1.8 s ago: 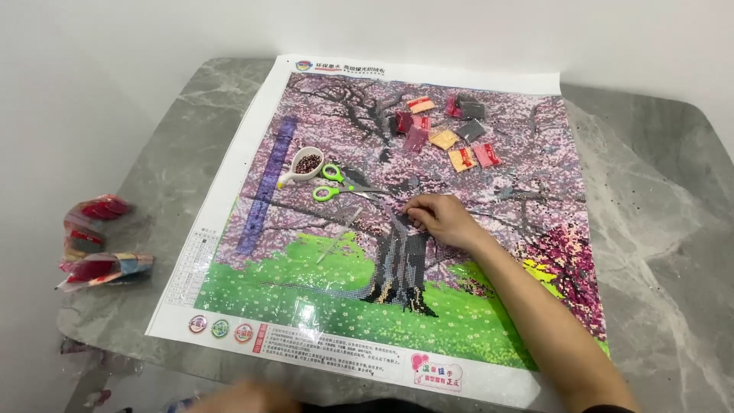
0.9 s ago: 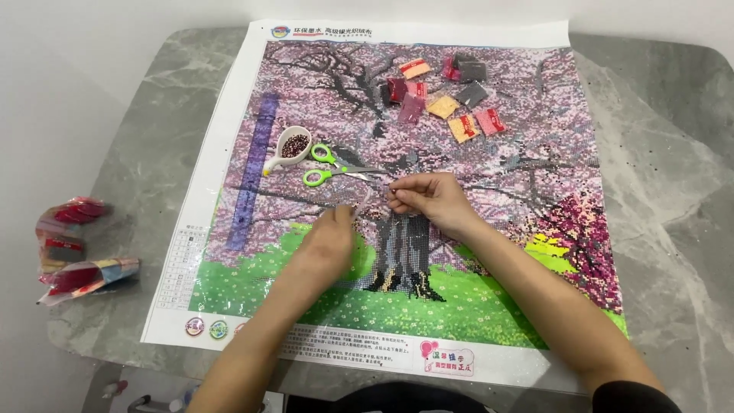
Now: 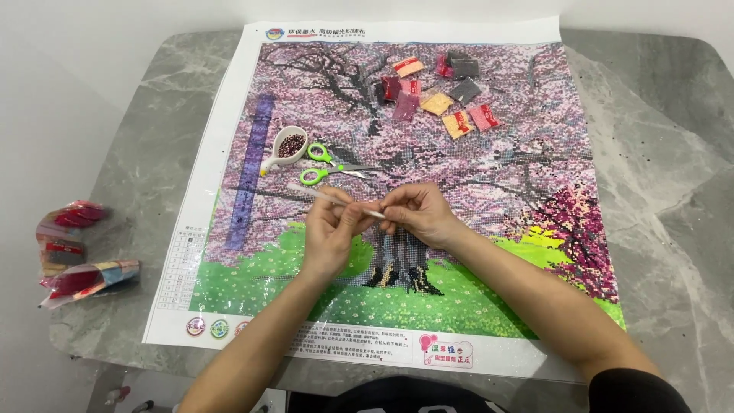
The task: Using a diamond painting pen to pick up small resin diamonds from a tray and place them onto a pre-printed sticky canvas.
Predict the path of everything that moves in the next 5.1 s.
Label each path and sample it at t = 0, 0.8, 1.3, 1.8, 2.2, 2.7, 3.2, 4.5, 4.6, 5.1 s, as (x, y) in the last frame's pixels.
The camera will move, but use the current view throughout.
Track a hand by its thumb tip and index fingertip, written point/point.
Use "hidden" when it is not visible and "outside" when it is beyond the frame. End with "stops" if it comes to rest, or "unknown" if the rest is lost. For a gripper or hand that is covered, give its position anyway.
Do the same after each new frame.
translucent white diamond painting pen: (342, 203) (301, 189) (295, 179) (296, 180) (299, 180) (304, 182) (292, 195) (313, 220) (313, 217) (313, 185)
left hand: (354, 204)/(351, 203) (324, 188)/(323, 188) (320, 183)/(316, 178) (322, 183)/(316, 180) (325, 183)/(320, 181) (328, 186)/(323, 183) (318, 190)/(311, 190) (348, 211)/(338, 203) (348, 210)/(340, 201) (342, 191)/(333, 187)
right hand: (384, 213)/(379, 205) (398, 182)/(393, 179) (392, 190)/(391, 173) (359, 242)/(358, 227) (355, 246)/(354, 218) (354, 244)/(356, 217) (375, 215)/(362, 206) (373, 217)/(365, 208) (373, 216)/(363, 206) (380, 190)/(362, 200)

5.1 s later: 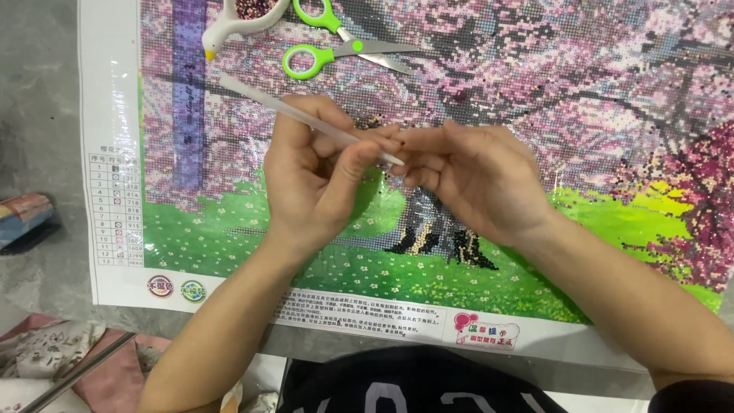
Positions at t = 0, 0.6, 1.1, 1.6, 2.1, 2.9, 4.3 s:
translucent white diamond painting pen: (312, 122) (297, 139) (294, 136) (303, 134) (301, 140) (285, 181) (298, 170)
left hand: (372, 142)/(352, 127) (364, 140)/(340, 133) (358, 140)/(337, 131) (367, 140)/(349, 137) (364, 147)/(346, 141) (362, 181)/(335, 169) (352, 184)/(332, 165)
right hand: (441, 131)/(403, 144) (442, 136)/(402, 151) (447, 132)/(402, 152) (440, 142)/(399, 157) (444, 142)/(397, 154) (450, 149)/(405, 150) (424, 210)/(428, 161)

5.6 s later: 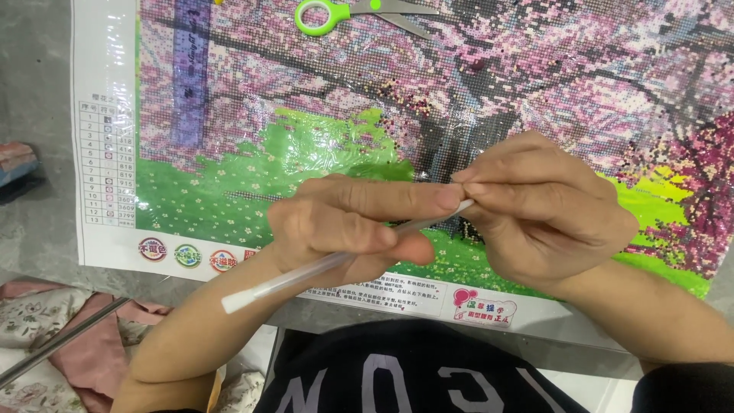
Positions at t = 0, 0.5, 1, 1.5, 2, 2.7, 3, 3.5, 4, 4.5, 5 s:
translucent white diamond painting pen: (344, 256) (306, 169) (311, 132) (365, 121) (402, 143) (412, 164) (412, 166) (411, 133) (414, 136) (403, 135) (406, 140)
left hand: (386, 249)/(435, 204) (392, 185)/(376, 165) (385, 154)/(362, 137) (436, 158)/(423, 159) (440, 187)/(424, 180) (440, 195)/(421, 188) (437, 198)/(420, 191) (434, 188)/(424, 173) (437, 189)/(423, 180) (428, 189)/(420, 181) (431, 194)/(418, 182)
right hand: (465, 200)/(474, 189) (441, 208)/(452, 169) (422, 206)/(435, 151) (467, 106)/(469, 109) (475, 160)/(493, 126) (465, 164)/(498, 134) (463, 168)/(495, 132) (462, 169)/(491, 130) (463, 166)/(488, 127) (449, 167)/(469, 138) (430, 185)/(445, 178)

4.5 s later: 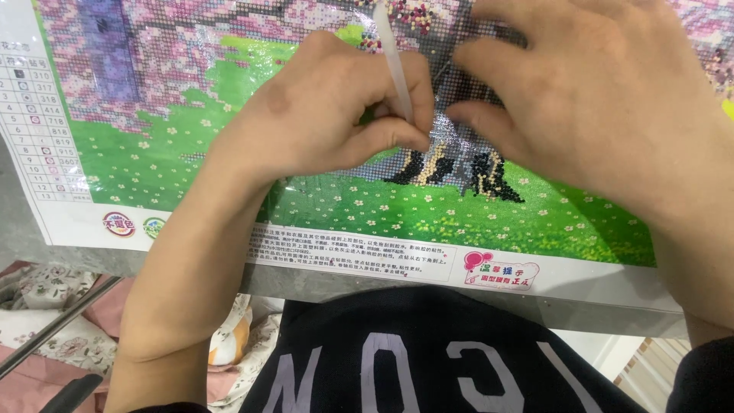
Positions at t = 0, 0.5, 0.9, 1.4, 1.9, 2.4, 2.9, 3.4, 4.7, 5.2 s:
translucent white diamond painting pen: (395, 67) (398, 74) (394, 70) (395, 70) (377, 54) (338, 28) outside outside stops
translucent blue ruler: (108, 37) (108, 37) (108, 37) (108, 37) (108, 37) (108, 37) (108, 37) outside (486, 250) (466, 195)
left hand: (429, 140)/(418, 130) (433, 147)/(415, 133) (424, 142)/(406, 131) (419, 140)/(410, 131) (423, 75)/(404, 80) (395, 47)/(384, 54) outside outside (414, 190)/(420, 167) (405, 162)/(404, 123)
right hand: (459, 107)/(487, 63) (434, 132)/(455, 122) (418, 135)/(447, 118) (414, 134)/(452, 116) (412, 156)/(456, 124) (415, 157)/(458, 128) (431, 152)/(443, 129) (486, 147)/(503, 114) (523, 235)/(515, 221) (495, 182)/(490, 181)

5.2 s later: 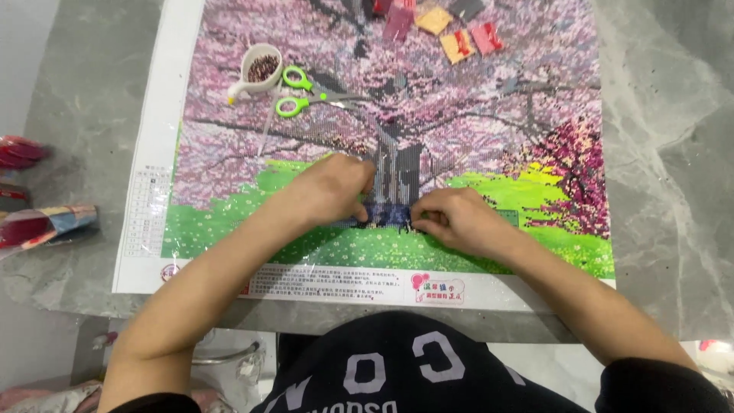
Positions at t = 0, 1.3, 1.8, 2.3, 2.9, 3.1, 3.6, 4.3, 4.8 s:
translucent white diamond painting pen: (268, 120) (268, 120) (268, 120) (268, 120) (268, 120) (268, 120) (268, 120) (268, 120) (277, 101)
translucent blue ruler: (392, 215) (396, 221) (401, 224) (400, 221) (406, 221) (405, 221) (407, 223) (196, 82) (180, 124)
left hand: (364, 220)/(362, 198) (368, 199)/(372, 202) (332, 226)/(332, 238) (370, 226)/(365, 242) (372, 230)/(377, 233) (373, 227)/(378, 233) (390, 222)/(398, 216) (203, 123)/(175, 115) (265, 151)/(261, 146)
right hand: (417, 223)/(415, 225) (409, 223)/(413, 225) (409, 230)/(418, 228) (407, 224)/(416, 228) (447, 233)/(448, 229) (477, 237)/(446, 216) (478, 234)/(448, 215) (382, 155)/(378, 155) (362, 160)/(359, 157)

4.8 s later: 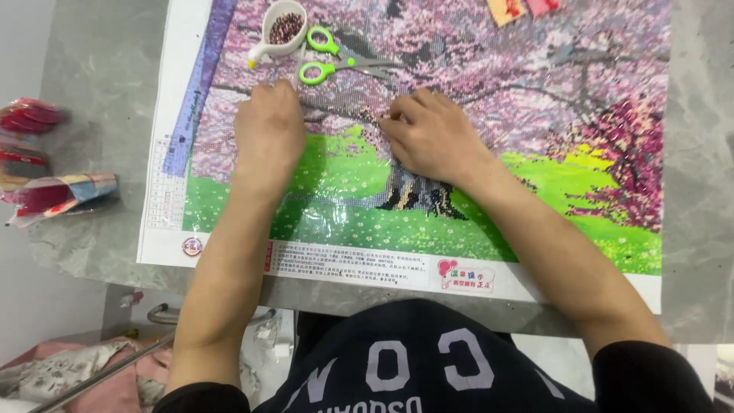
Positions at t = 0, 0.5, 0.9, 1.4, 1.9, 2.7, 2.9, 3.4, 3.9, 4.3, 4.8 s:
translucent white diamond painting pen: (299, 64) (265, 78) (284, 62) (321, 74) (308, 89) (346, 64) (329, 69) (351, 91) (393, 123) (400, 128) (353, 82)
left hand: (286, 120)/(281, 114) (262, 125)/(246, 143) (288, 99)/(282, 99) (330, 100)/(329, 95) (355, 103)/(346, 94) (388, 86)/(380, 81) (375, 91)/(366, 80) (395, 125)/(391, 118) (400, 119)/(398, 116) (406, 125)/(397, 127) (348, 89)/(339, 103)
right hand: (390, 133)/(386, 129) (363, 84)/(386, 79) (456, 51)/(450, 25) (431, 106)/(428, 85) (408, 99)/(419, 104) (414, 94)/(411, 88) (426, 91)/(422, 89) (418, 108)/(415, 108) (420, 118)/(412, 110) (415, 126)/(407, 118) (427, 92)/(421, 80)

